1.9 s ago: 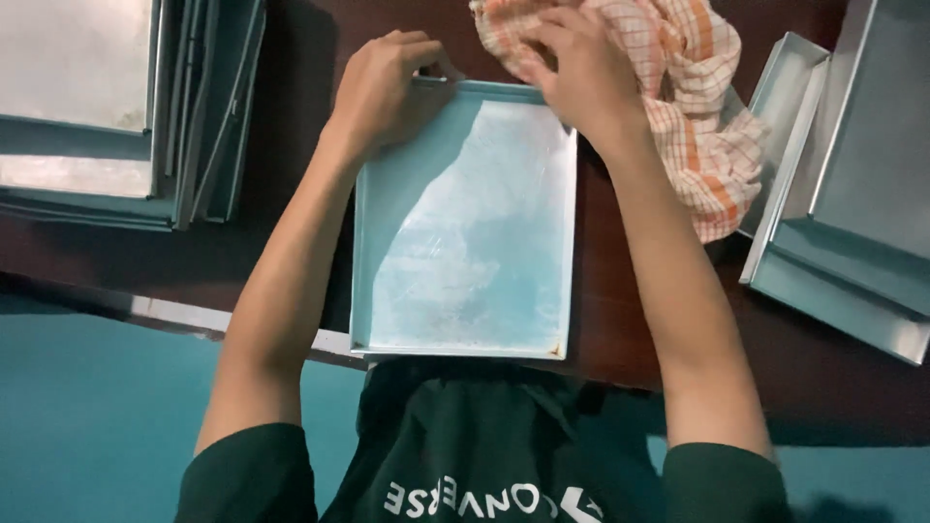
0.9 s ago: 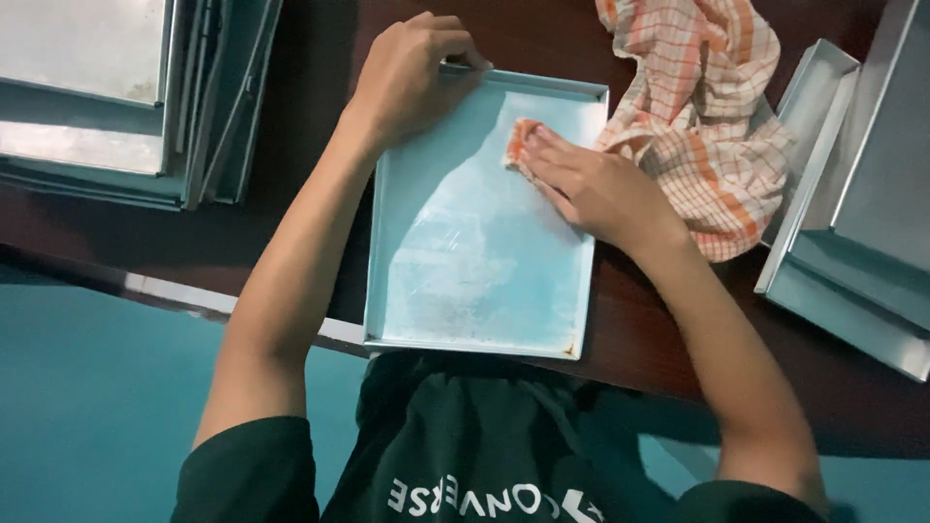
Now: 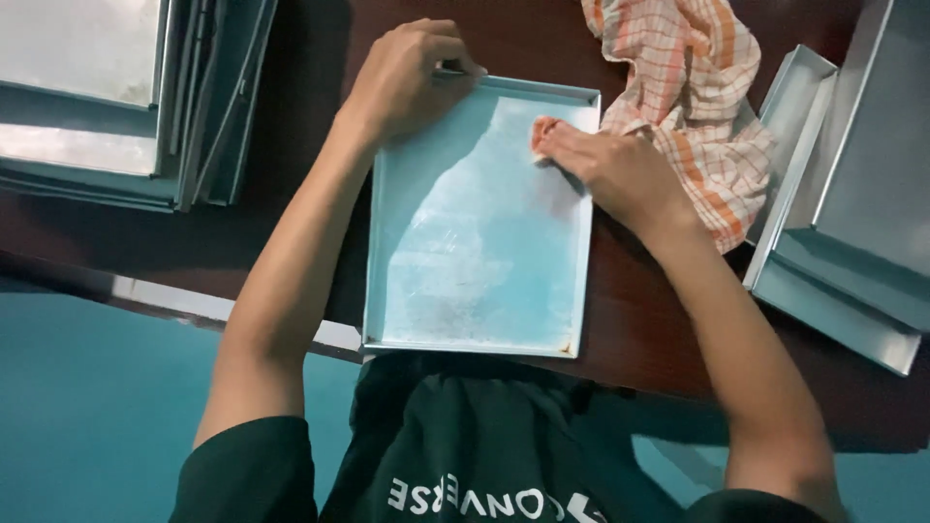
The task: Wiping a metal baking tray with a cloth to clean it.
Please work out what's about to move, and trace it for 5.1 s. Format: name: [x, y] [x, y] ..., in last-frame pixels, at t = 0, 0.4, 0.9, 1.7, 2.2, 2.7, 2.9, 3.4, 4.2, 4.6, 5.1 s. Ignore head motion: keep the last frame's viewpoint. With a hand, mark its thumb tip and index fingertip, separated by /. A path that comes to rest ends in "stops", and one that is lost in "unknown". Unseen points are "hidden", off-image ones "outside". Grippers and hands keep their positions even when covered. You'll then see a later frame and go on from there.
shallow rectangular metal baking tray: [481, 215] [485, 217] [491, 212] [504, 209] [502, 209] [502, 208] [502, 207] [523, 205] stops
left hand: [475, 70]/[470, 75] [476, 72]/[471, 76] [466, 78]/[470, 15] [450, 55]/[442, 1] [447, 56]/[440, 3] [448, 58]/[441, 4] [433, 54]/[425, 2] [444, 68]/[437, 16] [451, 71]/[437, 15] [449, 70]/[444, 14] [449, 69]/[449, 17]
right hand: [582, 159]/[538, 145] [532, 149]/[521, 140] [577, 147]/[550, 129] [557, 129]/[530, 113] [522, 131]/[504, 115] [523, 135]/[503, 121] [565, 140]/[540, 127] [594, 130]/[571, 109] [527, 143]/[490, 130] [491, 128]/[465, 117] [498, 115]/[474, 103]

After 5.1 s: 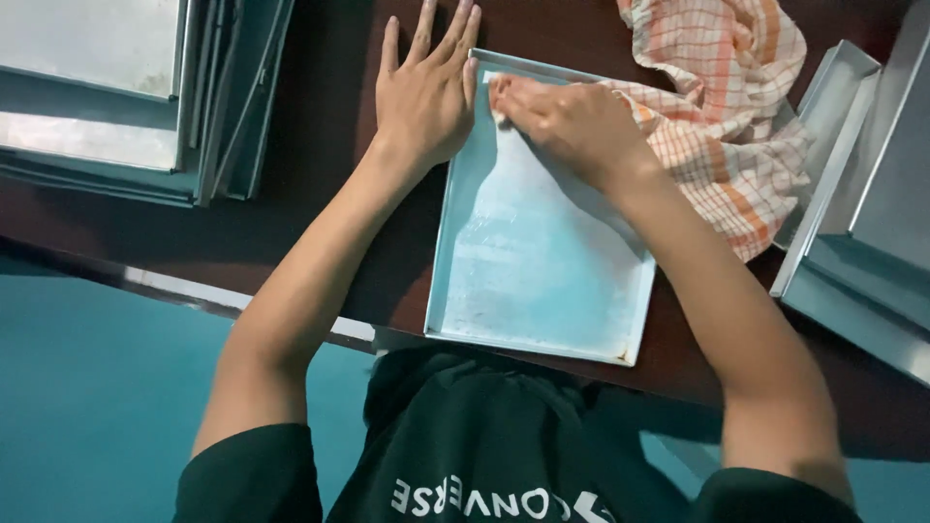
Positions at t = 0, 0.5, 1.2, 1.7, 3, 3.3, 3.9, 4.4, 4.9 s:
orange and white checked cloth: [715, 123] [716, 126] [717, 128] [714, 133] [731, 118] [728, 110] [734, 123] [733, 136] [738, 130]
right hand: [525, 112]/[501, 98] [518, 99]/[508, 87] [508, 101]/[499, 104] [503, 93]/[489, 85] [594, 153]/[579, 105] [625, 170]/[604, 127] [613, 184]/[602, 128] [618, 225]/[606, 171] [624, 227]/[617, 184]

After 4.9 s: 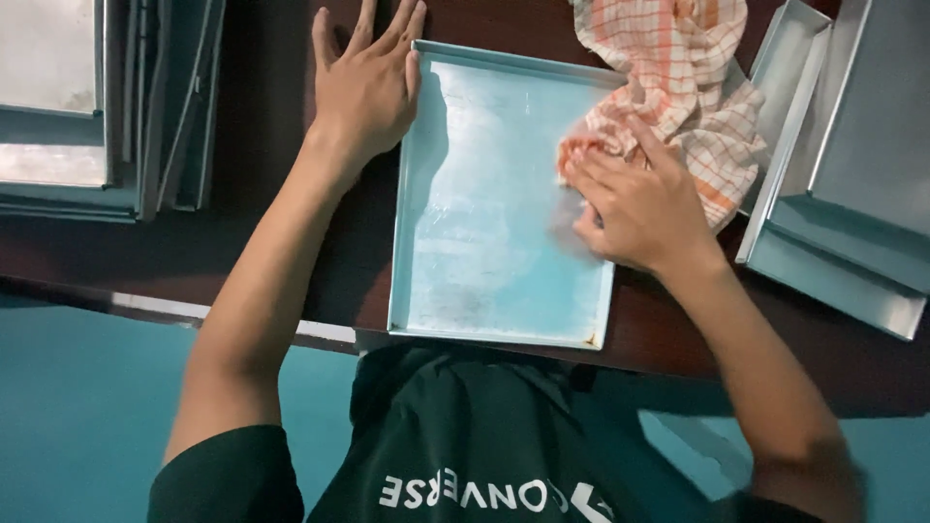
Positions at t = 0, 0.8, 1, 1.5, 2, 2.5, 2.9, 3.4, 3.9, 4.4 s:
orange and white checked cloth: [676, 99] [664, 109] [656, 113] [654, 114] [650, 110] [652, 103] [639, 104] [644, 100] [647, 92] [650, 93]
left hand: [417, 55]/[420, 1] [418, 55]/[419, 5] [416, 55]/[419, 3] [417, 53]/[417, 4] [415, 54]/[418, 2] [414, 54]/[419, 2] [414, 53]/[418, 0] [417, 56]/outside [383, 120]/[354, 43] [399, 201]/[376, 136]
right hand: [575, 206]/[566, 164] [554, 216]/[534, 164] [511, 241]/[497, 179] [512, 243]/[478, 192] [509, 207]/[485, 150] [498, 177]/[483, 110] [484, 188]/[457, 130] [467, 162]/[447, 95] [487, 180]/[485, 118] [482, 184]/[476, 124]

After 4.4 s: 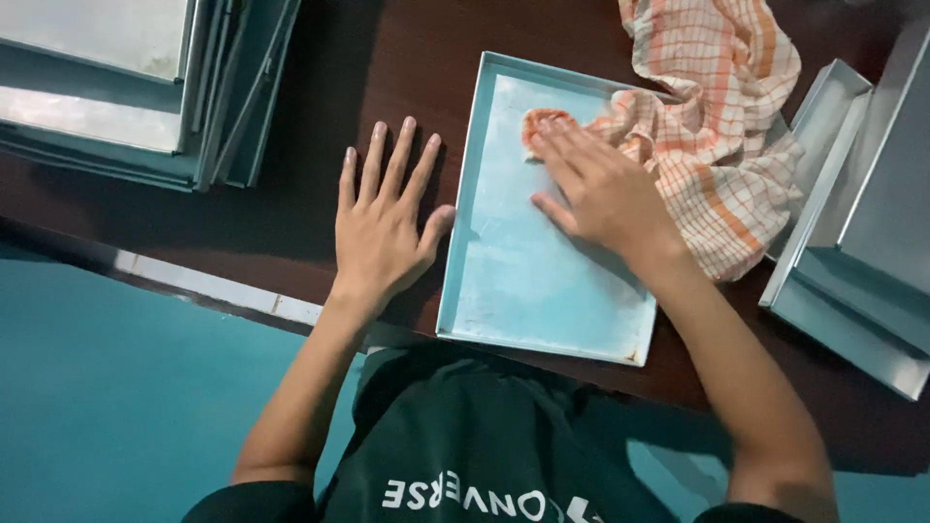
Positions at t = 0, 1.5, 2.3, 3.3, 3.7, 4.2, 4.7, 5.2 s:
orange and white checked cloth: [709, 134] [697, 138] [708, 138] [700, 150] [695, 149] [702, 143] [706, 142] [716, 138]
left hand: [452, 205]/[438, 139] [460, 206]/[452, 216] [466, 207]/[451, 209] [466, 205]/[458, 211] [466, 205]/[454, 209] [466, 209]/[452, 212] [469, 208]/[454, 210] [470, 210]/[459, 217]
right hand: [529, 199]/[532, 140] [485, 200]/[490, 140] [518, 158]/[513, 90] [511, 255]/[483, 213] [506, 243]/[479, 202] [504, 187]/[487, 127] [540, 194]/[520, 138] [584, 205]/[582, 147]

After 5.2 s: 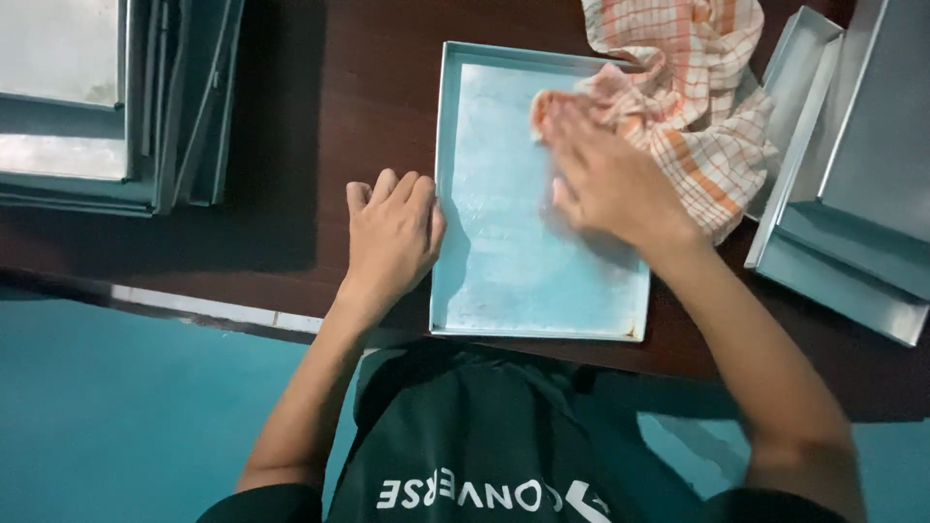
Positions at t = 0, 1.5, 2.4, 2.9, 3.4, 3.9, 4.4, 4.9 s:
orange and white checked cloth: [680, 102] [677, 98] [667, 107] [667, 107] [677, 102] [667, 155] [665, 152] [668, 120]
shallow rectangular metal baking tray: [542, 192] [539, 186] [540, 189] [537, 188] [536, 186] [538, 184] [530, 176] [534, 173]
left hand: [439, 204]/[430, 211] [434, 201]/[430, 207] [436, 200]/[428, 209] [435, 202]/[427, 207] [436, 201]/[430, 206] [439, 193]/[433, 204] [424, 159]/[418, 174] [422, 169]/[417, 182]
right hand: [555, 186]/[546, 126] [553, 178]/[521, 127] [535, 243]/[492, 196] [526, 226]/[495, 158] [563, 179]/[572, 117] [620, 335]/[602, 279] [556, 326]/[523, 312] [533, 304]/[503, 292]

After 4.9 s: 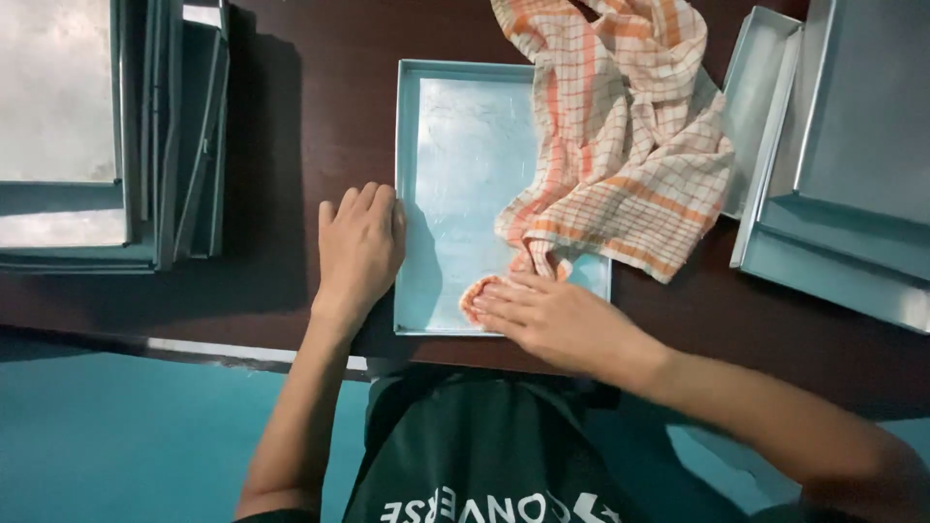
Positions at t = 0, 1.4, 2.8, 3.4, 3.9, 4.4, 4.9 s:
orange and white checked cloth: [618, 138] [627, 115] [630, 117] [628, 88] [633, 90] [623, 128] [633, 74]
shallow rectangular metal baking tray: [503, 199] [507, 213] [509, 220] stops
right hand: [511, 325]/[482, 315] [498, 242]/[470, 241] [536, 277]/[504, 274] [598, 198]/[565, 194] [588, 213]/[556, 194] [576, 344]/[549, 310] [579, 137]/[577, 149]

